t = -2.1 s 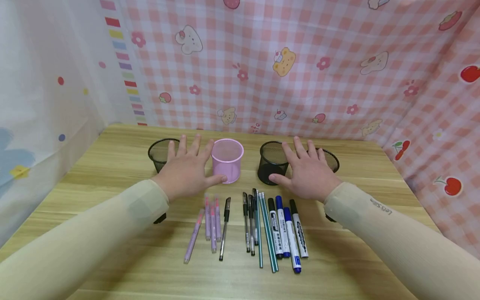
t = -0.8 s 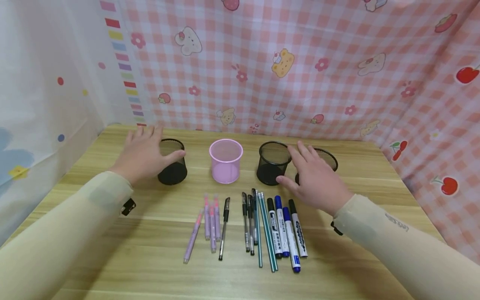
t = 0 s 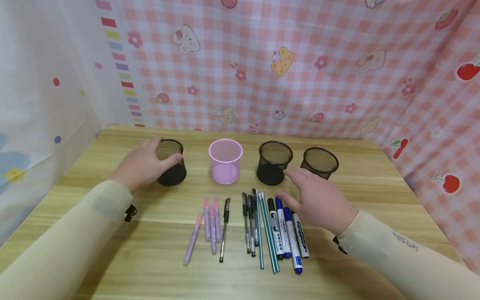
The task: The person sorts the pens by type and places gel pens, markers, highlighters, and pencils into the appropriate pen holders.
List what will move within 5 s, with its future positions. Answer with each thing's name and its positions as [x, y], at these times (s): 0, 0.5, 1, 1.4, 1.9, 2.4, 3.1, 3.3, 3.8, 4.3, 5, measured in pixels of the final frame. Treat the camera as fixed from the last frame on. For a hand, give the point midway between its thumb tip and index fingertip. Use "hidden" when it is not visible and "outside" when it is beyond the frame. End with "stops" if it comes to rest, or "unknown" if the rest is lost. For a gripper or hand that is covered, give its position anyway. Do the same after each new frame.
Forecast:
white marker with black cap: [300, 231] [300, 231] [300, 231] [300, 230] [303, 230] [305, 228] [306, 214] [302, 205] [284, 180] [254, 155] [223, 141]
right hand: [279, 180] [284, 188] [288, 198] [288, 203] [290, 205] [293, 203] [295, 186] [294, 179] [285, 157] [268, 138] [239, 129]

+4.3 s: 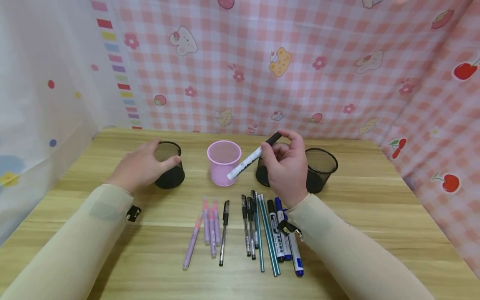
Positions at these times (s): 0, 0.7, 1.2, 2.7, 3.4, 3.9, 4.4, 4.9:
white marker with black cap: [253, 156] [222, 142] [207, 141] [195, 144] [188, 148] [184, 150] [181, 151] [179, 152]
right hand: [267, 139] [238, 130] [224, 132] [210, 135] [205, 142] [203, 145] [201, 147] [199, 148]

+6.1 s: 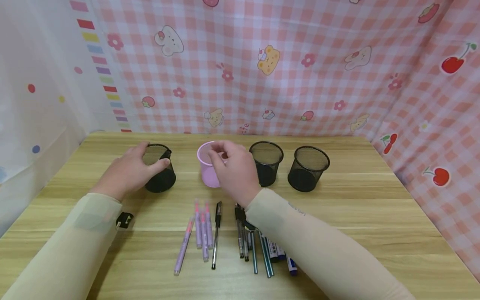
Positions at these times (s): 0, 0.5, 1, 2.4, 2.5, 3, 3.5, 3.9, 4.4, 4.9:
white marker with blue cap: [289, 257] [289, 257] [289, 257] [294, 234] [295, 232] [289, 220] [284, 208] [274, 199] [250, 189] [229, 165]
right hand: [210, 150] [248, 168] [272, 201] [281, 213] [280, 211] [280, 197] [280, 185] [276, 177] [261, 167] [246, 150]

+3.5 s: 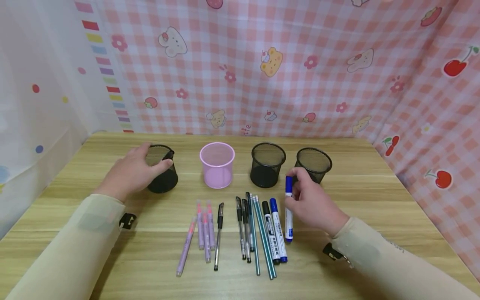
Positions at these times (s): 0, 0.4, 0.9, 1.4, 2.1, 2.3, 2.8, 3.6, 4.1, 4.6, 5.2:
white marker with blue cap: [289, 209] [280, 200] [258, 189] [237, 165] [212, 151] [207, 149] [195, 146] [182, 149] [177, 152] [172, 154] [168, 156]
right hand: [283, 186] [279, 178] [264, 168] [249, 151] [227, 140] [223, 139] [210, 137] [196, 140] [191, 143] [187, 146] [184, 149]

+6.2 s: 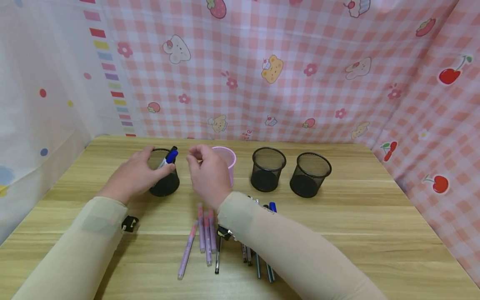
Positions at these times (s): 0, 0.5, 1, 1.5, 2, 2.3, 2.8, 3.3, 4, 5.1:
white marker with blue cap: [273, 208] [273, 208] [273, 208] [273, 208] [283, 232] [283, 232] [283, 232] [283, 232] [286, 231] [285, 218]
right hand: [189, 153] [213, 162] [254, 181] [268, 204] [271, 209] [272, 209] [272, 210] [272, 210] [273, 209] [274, 192]

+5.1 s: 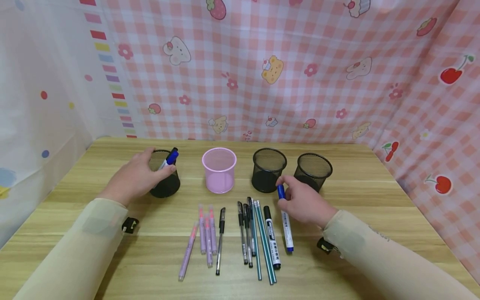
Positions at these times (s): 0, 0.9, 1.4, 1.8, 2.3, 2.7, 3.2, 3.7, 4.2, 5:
white marker with blue cap: [286, 219] [273, 199] [263, 185] [253, 174] [243, 164] [236, 157] [222, 154] [208, 151] [199, 151] [191, 153]
right hand: [274, 193] [273, 175] [271, 165] [266, 157] [258, 150] [253, 145] [241, 144] [229, 143] [219, 143] [208, 144]

